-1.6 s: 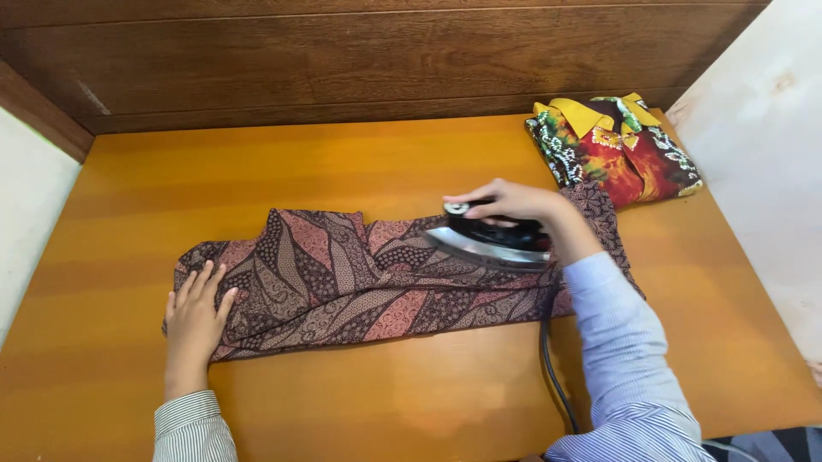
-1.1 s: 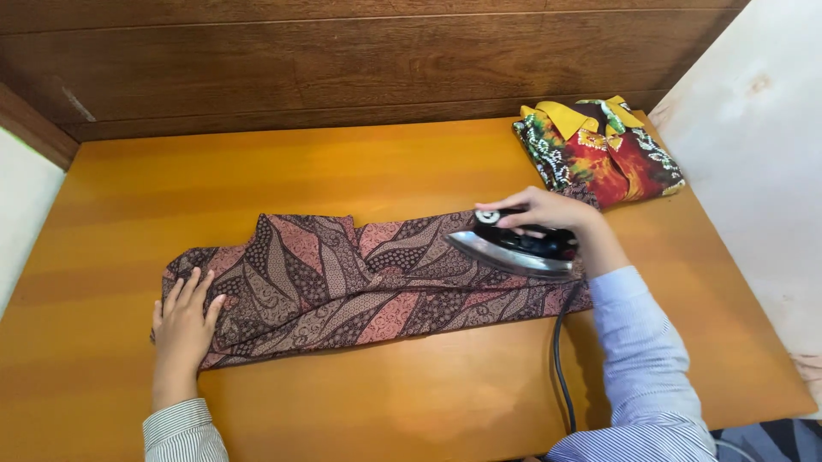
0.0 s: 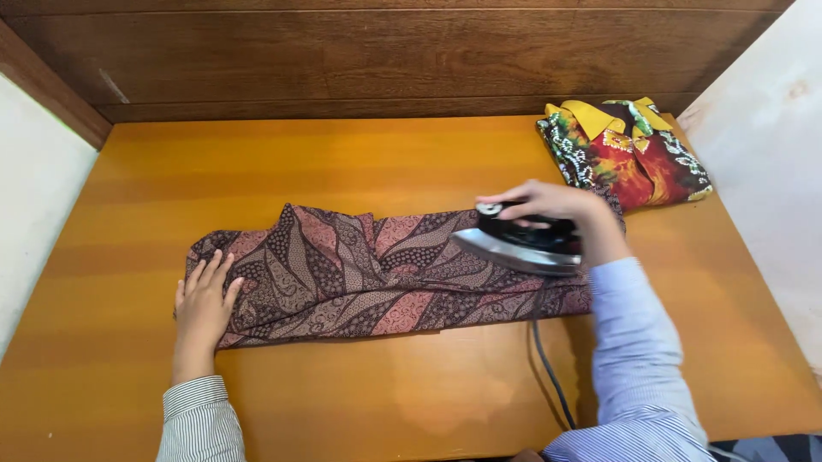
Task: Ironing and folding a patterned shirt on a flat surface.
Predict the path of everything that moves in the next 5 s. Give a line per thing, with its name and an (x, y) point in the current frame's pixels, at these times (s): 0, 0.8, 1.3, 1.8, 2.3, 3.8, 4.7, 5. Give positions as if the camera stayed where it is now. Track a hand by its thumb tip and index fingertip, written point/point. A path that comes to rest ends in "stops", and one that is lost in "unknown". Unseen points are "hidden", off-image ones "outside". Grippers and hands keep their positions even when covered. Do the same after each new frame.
maroon patterned batik shirt: (408, 277) (405, 274) (406, 273) (389, 284) stops
black electric iron: (527, 240) (602, 250) (592, 250) (491, 242) (363, 255) (305, 252) (453, 246) (560, 244)
left hand: (240, 280)/(231, 258) (291, 209)/(271, 217) (277, 359)/(278, 356) (253, 290)/(251, 278) (231, 282)/(223, 267) (216, 286)/(218, 269) stops
right hand: (500, 218)/(479, 201) (591, 210)/(578, 184) (574, 228)/(557, 198) (469, 238)/(453, 214) (333, 250)/(320, 214) (302, 238)/(282, 219) (458, 234)/(444, 207) (566, 231)/(564, 198)

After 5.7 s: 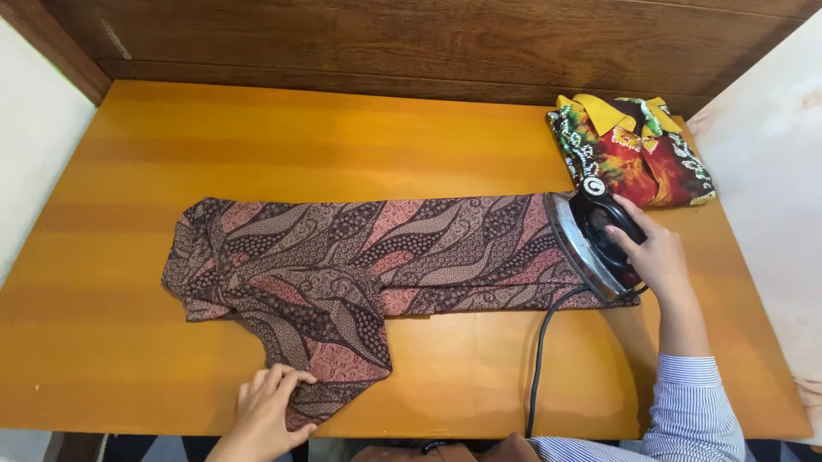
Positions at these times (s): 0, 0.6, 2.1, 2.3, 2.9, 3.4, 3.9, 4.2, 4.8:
maroon patterned batik shirt: (383, 266) (390, 261) (392, 256) (395, 255) (396, 260) (389, 260) (390, 268) (379, 257) (399, 267)
black electric iron: (597, 244) (596, 243) (596, 242) (596, 244) (555, 254) (472, 255) (410, 230) (442, 259) (325, 235)
left hand: (314, 430)/(314, 383) (353, 274)/(356, 259) (401, 297)/(401, 293) (424, 316)/(422, 299) (267, 200)/(260, 190) (213, 191)/(207, 199) (196, 196)/(195, 205) (189, 192)/(187, 200) (212, 201)/(203, 193)
right hand: (610, 229)/(614, 196) (611, 228)/(617, 196) (611, 230)/(619, 201) (611, 229)/(619, 201) (578, 262)/(580, 239) (480, 254)/(470, 229) (412, 224)/(399, 196) (449, 257)/(424, 229) (312, 223)/(301, 194)

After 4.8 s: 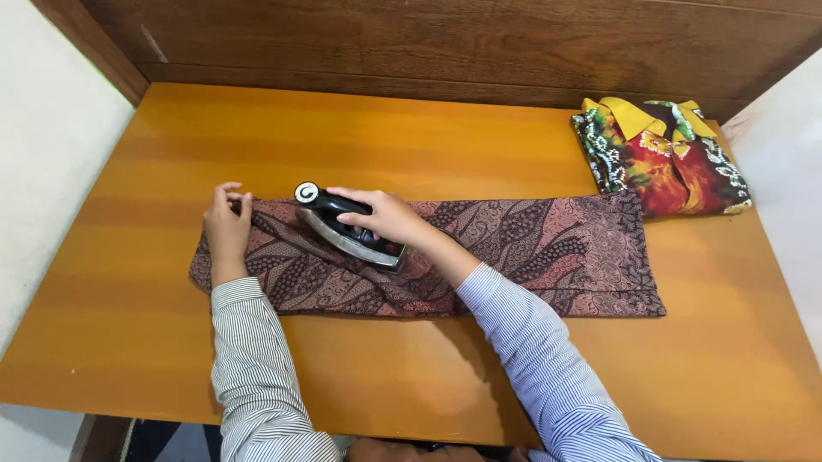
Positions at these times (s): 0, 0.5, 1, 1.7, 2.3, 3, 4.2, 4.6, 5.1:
maroon patterned batik shirt: (421, 263) (421, 246) (421, 257) (424, 260) (431, 258) (419, 257) (387, 259) (380, 263) (394, 261)
black electric iron: (351, 230) (433, 282) (519, 265) (679, 280) (783, 306) (797, 329) stops
left hand: (245, 194)/(237, 187) (247, 194)/(240, 190) (249, 195)/(242, 191) (254, 194)/(250, 192) (252, 193)/(248, 195) (473, 275)/(477, 245) (427, 215)/(405, 212) (412, 229)/(391, 184) (460, 267)/(445, 222)
right hand: (339, 218)/(330, 189) (433, 273)/(403, 249) (519, 259)/(515, 223) (680, 260)/(691, 231) (711, 257)/(728, 233) (642, 269)/(668, 269) (480, 263)/(476, 234) (502, 265)/(516, 229) (530, 258)/(542, 219)

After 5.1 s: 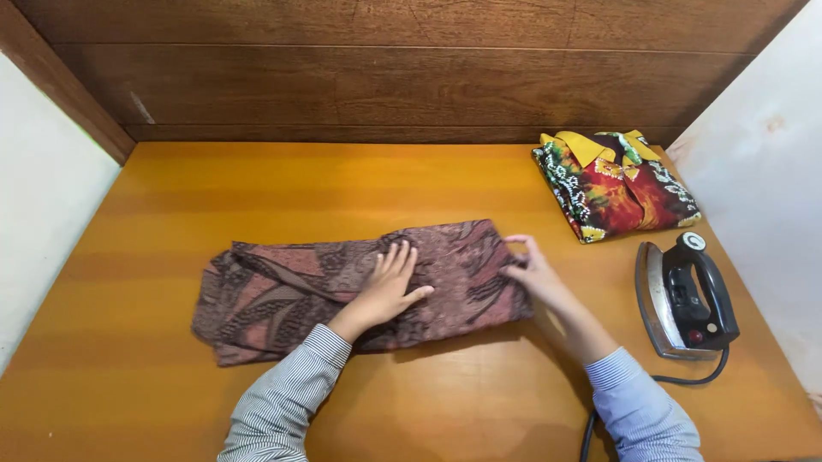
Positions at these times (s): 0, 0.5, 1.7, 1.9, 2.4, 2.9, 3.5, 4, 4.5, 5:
maroon patterned batik shirt: (370, 290) (541, 278) (452, 275) (454, 277) (454, 277) (461, 280) (457, 263) (430, 233) (431, 268) (438, 271)
left hand: (432, 291)/(415, 250) (445, 320)/(441, 269) (405, 263)/(399, 230) (404, 263)/(399, 233) (409, 278)/(395, 247) (443, 303)/(438, 263) (426, 293)/(428, 267) (342, 241)/(356, 229) (387, 255)/(372, 258) (392, 272)/(398, 270)
right hand: (494, 277)/(500, 241) (669, 231)/(687, 204) (484, 339)/(453, 296) (492, 316)/(456, 293) (482, 338)/(467, 307) (510, 267)/(521, 261) (501, 246)/(502, 214) (436, 289)/(419, 282) (475, 285)/(494, 272) (487, 288)/(489, 283)

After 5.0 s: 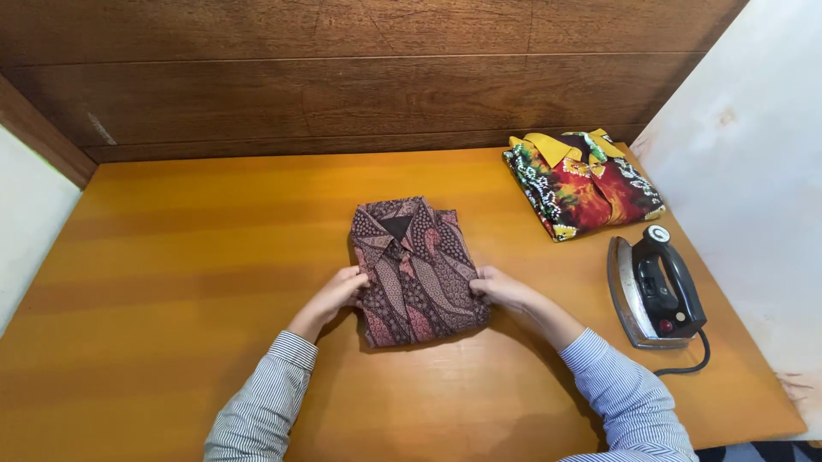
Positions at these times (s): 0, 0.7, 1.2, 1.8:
left hand: (372, 276)/(377, 273) (373, 259)/(362, 235) (379, 266)/(368, 253) (361, 261)/(359, 239)
right hand: (465, 286)/(468, 280) (465, 259)/(453, 246) (470, 269)/(464, 246) (486, 248)/(481, 251)

